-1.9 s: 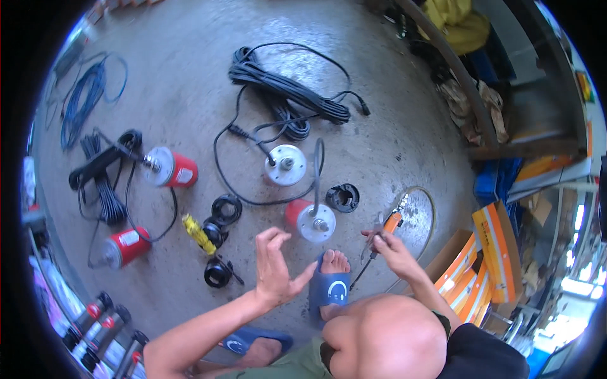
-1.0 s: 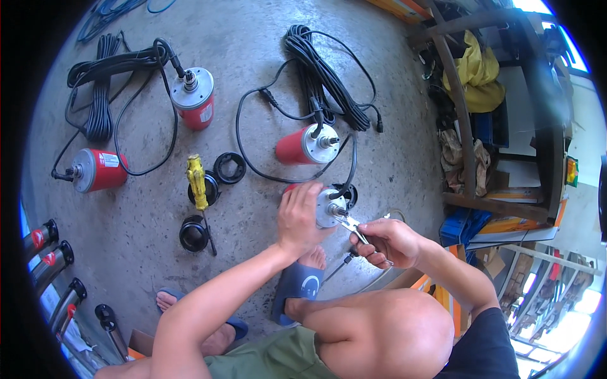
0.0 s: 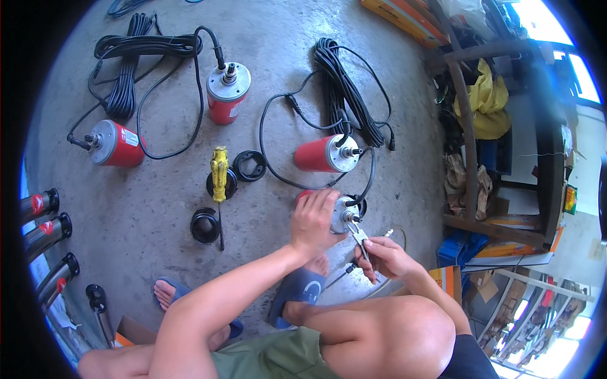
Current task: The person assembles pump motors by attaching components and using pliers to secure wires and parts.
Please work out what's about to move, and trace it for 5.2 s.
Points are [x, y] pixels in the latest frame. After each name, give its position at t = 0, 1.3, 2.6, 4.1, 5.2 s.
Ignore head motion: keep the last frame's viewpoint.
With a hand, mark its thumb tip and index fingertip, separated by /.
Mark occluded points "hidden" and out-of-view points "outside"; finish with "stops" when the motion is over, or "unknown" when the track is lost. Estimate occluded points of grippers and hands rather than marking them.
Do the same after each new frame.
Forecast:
red pump motor with cable: [337, 212] [337, 213] [364, 204] stops
small metal shaft sleeve: [353, 218] [353, 218] [355, 216] [348, 220] [368, 225]
left hand: [342, 228]/[338, 192] [343, 225]/[338, 191] [340, 218]/[345, 203] [341, 215]/[334, 217] [361, 218]/[351, 227]
right hand: [368, 240]/[357, 254] [354, 244]/[361, 239] [347, 236]/[358, 230] [348, 228]/[343, 213] [365, 237]/[366, 215]

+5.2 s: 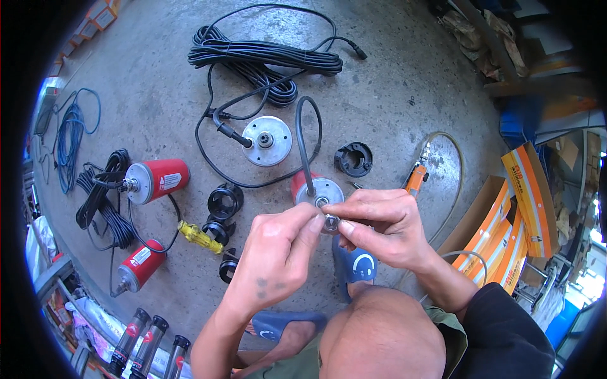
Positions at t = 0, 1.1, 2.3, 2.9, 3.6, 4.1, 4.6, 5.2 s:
silver snap-ring pliers: hidden [373, 192] [373, 192] [373, 192] [373, 192] [373, 192] [375, 195] [420, 168]
small metal shaft sleeve: [330, 224] [342, 227] [348, 210] [343, 211] [341, 217] [421, 120] [412, 115] hidden
left hand: [318, 218]/[316, 232] [331, 223]/[335, 236] [320, 203]/[344, 211] [304, 200]/[323, 184] [318, 202]/[349, 183] [321, 206]/[322, 211] [232, 188]/[228, 181] [301, 150]/[239, 141]
right hand: [345, 230]/[326, 207] [348, 235]/[334, 212] [347, 224]/[341, 194] [341, 226]/[347, 199] [342, 231]/[349, 206] [408, 120]/[414, 117] [377, 201]/[388, 181] [403, 196]/[406, 181]

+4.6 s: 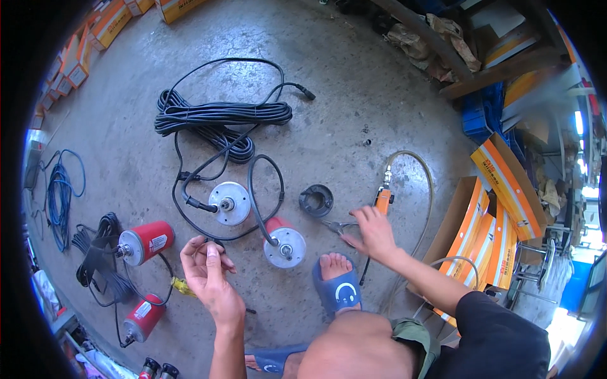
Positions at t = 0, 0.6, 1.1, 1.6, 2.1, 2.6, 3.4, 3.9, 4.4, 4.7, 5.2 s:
silver snap-ring pliers: [341, 228] [362, 206] [241, 199] [228, 219] [232, 225] [241, 216] [239, 216] [224, 232] [236, 223] [247, 212] [251, 206]
red pump motor with cable: [229, 204] [232, 202] [235, 197] [239, 194] [238, 196] [236, 198] [239, 199] [248, 187] stops
left hand: [209, 246]/[205, 241] [264, 202]/[209, 202] [282, 194]/[220, 212] [283, 191]/[220, 207] [281, 189]/[216, 196] [271, 200]/[217, 191] [259, 200]/[217, 186] stops
right hand: [349, 231]/[356, 211] [364, 226]/[365, 212] [303, 159]/[273, 153] [296, 180]/[288, 169] [295, 191]/[282, 177] [304, 184]/[280, 172] [299, 191]/[277, 178] [294, 205]/[281, 183] [301, 198]/[280, 178] [299, 194]/[285, 179] [292, 190]/[282, 181]

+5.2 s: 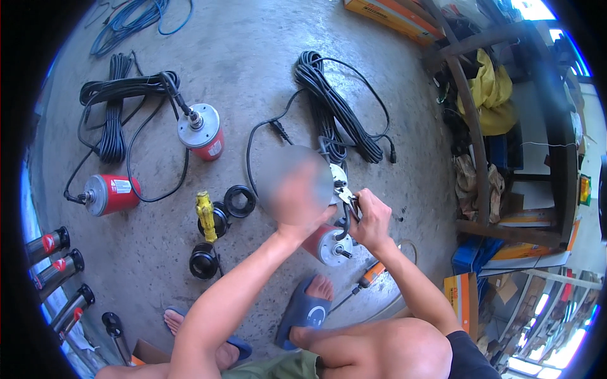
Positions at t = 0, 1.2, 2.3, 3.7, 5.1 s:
silver snap-ring pliers: [349, 200] [353, 162] [374, 157] [373, 171] [377, 163]
small metal shaft sleeve: hidden [335, 183] [349, 178] [346, 190] [347, 179]
left hand: [334, 201]/[318, 164] [328, 178]/[329, 181] [343, 174]/[346, 172] [344, 185]/[350, 179] [342, 175]/[347, 169]
right hand: [352, 211]/[355, 200] [344, 183]/[338, 180] [353, 182]/[348, 177] [349, 190]/[345, 187] [353, 183]/[349, 183]

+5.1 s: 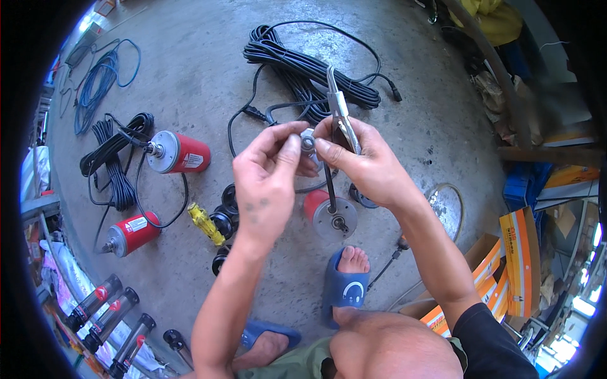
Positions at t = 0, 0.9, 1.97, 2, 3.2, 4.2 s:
silver snap-ring pliers: [340, 110] [373, 228] hidden hidden hidden [399, 227]
small metal shaft sleeve: [307, 143] hidden [362, 209] [363, 209] [319, 200] [420, 143]
left hand: [299, 141]/[308, 131] [259, 179]/[253, 156] [243, 166]/[244, 159] [238, 167]/[240, 157] [304, 187]/[300, 160] [291, 183]/[297, 173]
right hand: [316, 145]/[317, 145] [365, 241]/[377, 218] [358, 223]/[369, 204] [358, 222]/[367, 203] [329, 216]/[325, 190] [410, 142]/[414, 143]

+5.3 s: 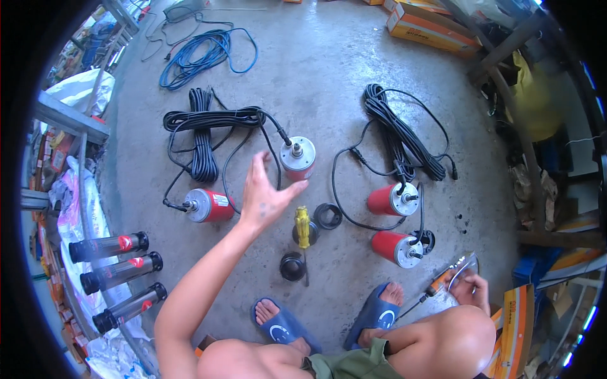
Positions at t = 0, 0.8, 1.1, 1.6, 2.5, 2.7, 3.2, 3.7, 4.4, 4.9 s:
silver snap-ring pliers: [461, 272] [316, 155] [307, 153] [307, 163] [316, 164] [317, 162] [315, 162] [342, 143] [321, 126] [318, 132]
left hand: [303, 185]/[269, 156] [320, 164]/[294, 137] [321, 163]/[294, 137] [318, 165]/[296, 140] [320, 162]/[296, 140] [320, 162]/[297, 139] [321, 163]/[294, 139] [297, 167]/[282, 145] [293, 146]/[298, 150] [293, 145]/[297, 151]
right hand: [464, 273]/[459, 267] [340, 164]/[349, 148] [331, 160]/[347, 150] [330, 170]/[337, 161] [345, 175]/[343, 158] [343, 173]/[345, 160] [334, 170]/[335, 164] [359, 157]/[363, 144] [316, 144]/[312, 150] [302, 153]/[301, 149]

